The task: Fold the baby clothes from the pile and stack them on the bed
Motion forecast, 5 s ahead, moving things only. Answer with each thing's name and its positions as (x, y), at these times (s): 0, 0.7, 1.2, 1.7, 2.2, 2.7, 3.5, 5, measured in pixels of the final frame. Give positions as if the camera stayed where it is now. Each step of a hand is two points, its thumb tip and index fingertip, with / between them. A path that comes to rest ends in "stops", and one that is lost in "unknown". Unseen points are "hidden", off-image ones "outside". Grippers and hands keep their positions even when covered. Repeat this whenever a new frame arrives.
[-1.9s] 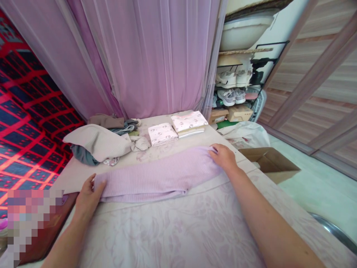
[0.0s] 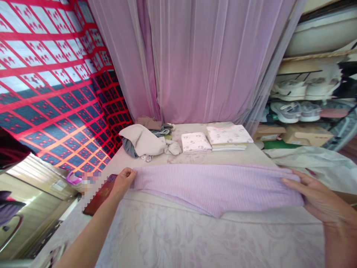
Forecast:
lilac ribbed baby pants: (204, 188) (207, 163) (210, 178) (200, 186) (199, 186) (198, 182) stops
left hand: (138, 171)/(133, 175) (127, 159)/(125, 156) (120, 166)/(116, 165) (140, 168)/(139, 164) (170, 185)/(174, 178) (181, 196)/(182, 198) (171, 194)/(172, 193) (220, 235)/(218, 221)
right hand: (276, 181)/(280, 176) (293, 176)/(301, 165) (303, 181)/(313, 169) (264, 176)/(267, 172) (247, 175)/(244, 172) (213, 208)/(210, 210) (212, 209)/(211, 216) (267, 193)/(263, 188)

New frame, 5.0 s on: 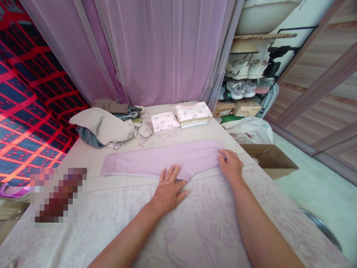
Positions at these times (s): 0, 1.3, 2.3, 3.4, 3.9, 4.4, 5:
left hand: (188, 194)/(186, 184) (170, 150)/(170, 145) (161, 149)/(160, 151) (160, 148)/(158, 151) (132, 155)/(129, 157) (120, 154)/(117, 156) (117, 157)/(116, 152)
right hand: (220, 154)/(218, 151) (204, 140)/(201, 137) (204, 143)/(202, 142) (176, 156)/(172, 148) stops

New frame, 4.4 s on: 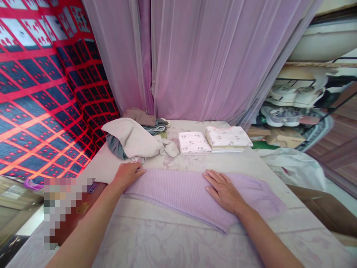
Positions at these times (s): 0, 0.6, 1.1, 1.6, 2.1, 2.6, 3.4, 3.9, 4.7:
left hand: (144, 170)/(140, 172) (140, 172)/(139, 166) (150, 197)/(151, 194) (146, 195)/(147, 194) (158, 184)/(159, 178) (160, 191)/(158, 173) (147, 180)/(149, 182) (150, 179)/(148, 177) (140, 174)/(139, 172)
right hand: (207, 186)/(202, 175) (207, 187)/(202, 175) (200, 201)/(198, 199) (195, 212)/(193, 216) (189, 196)/(184, 192) (177, 192)/(175, 177) (183, 178)/(181, 176) (183, 173)/(181, 174) (187, 173)/(186, 174)

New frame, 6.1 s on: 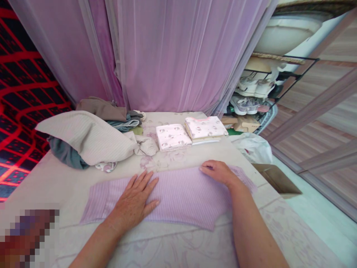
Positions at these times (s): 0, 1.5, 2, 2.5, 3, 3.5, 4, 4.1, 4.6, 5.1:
lilac ribbed baby pants: (176, 195) (178, 196) (177, 194) (178, 193) (178, 193) (183, 193) stops
left hand: (157, 202)/(158, 180) (157, 199)/(157, 180) (213, 196)/(207, 174) (212, 198)/(206, 174) (206, 215)/(204, 194) (211, 226)/(206, 220) (209, 235)/(208, 225) (203, 234)/(203, 220) (195, 228)/(197, 219) (195, 228)/(196, 216)
right hand: (201, 168)/(201, 171) (214, 162)/(218, 169) (222, 164)/(222, 166) (220, 169)/(216, 163) (221, 187)/(214, 178) (225, 197)/(214, 188) (223, 196)/(213, 187) (226, 200)/(216, 193) (214, 227)/(209, 226) (215, 223)/(211, 223)

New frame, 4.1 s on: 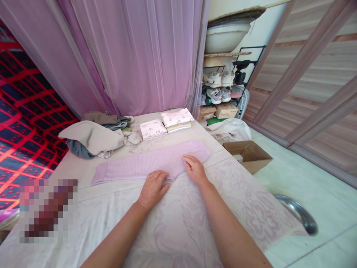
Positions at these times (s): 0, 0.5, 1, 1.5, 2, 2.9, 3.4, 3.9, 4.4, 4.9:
left hand: (168, 183)/(169, 176) (163, 180)/(166, 177) (163, 181)/(165, 175) (162, 177)/(165, 174) (162, 175)/(165, 172) (164, 176)/(166, 172) (172, 171)/(166, 168) (167, 172)/(167, 167) (172, 178)/(175, 169) (165, 176)/(165, 176)
right hand: (187, 163)/(180, 160) (175, 178)/(172, 178) (175, 175)/(173, 176) (180, 172)/(176, 170) (177, 173)/(174, 169) (175, 168)/(175, 159) (175, 168)/(174, 163) (177, 166)/(177, 164) stops

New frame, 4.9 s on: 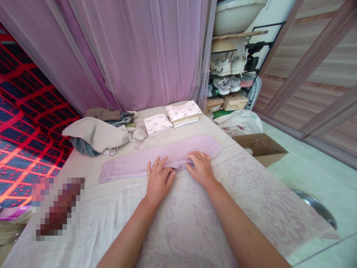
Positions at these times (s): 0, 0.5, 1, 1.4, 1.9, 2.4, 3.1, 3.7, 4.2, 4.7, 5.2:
left hand: (173, 173)/(173, 173) (176, 165)/(174, 166) (173, 156)/(174, 158) (171, 159)/(172, 158) (168, 163)/(168, 162) (162, 166)/(171, 161) (169, 165)/(171, 162) (166, 166)/(172, 162) (168, 174)/(172, 166) (166, 171)/(171, 167) (163, 173)/(166, 167)
right hand: (187, 163)/(185, 160) (184, 176)/(178, 169) (180, 174)/(175, 165) (177, 175)/(174, 164) (175, 172)/(174, 164) (173, 170)/(176, 163) (175, 174)/(175, 165) (174, 172)/(176, 164) (202, 165)/(195, 161) (204, 161)/(198, 157) (203, 161)/(197, 153)

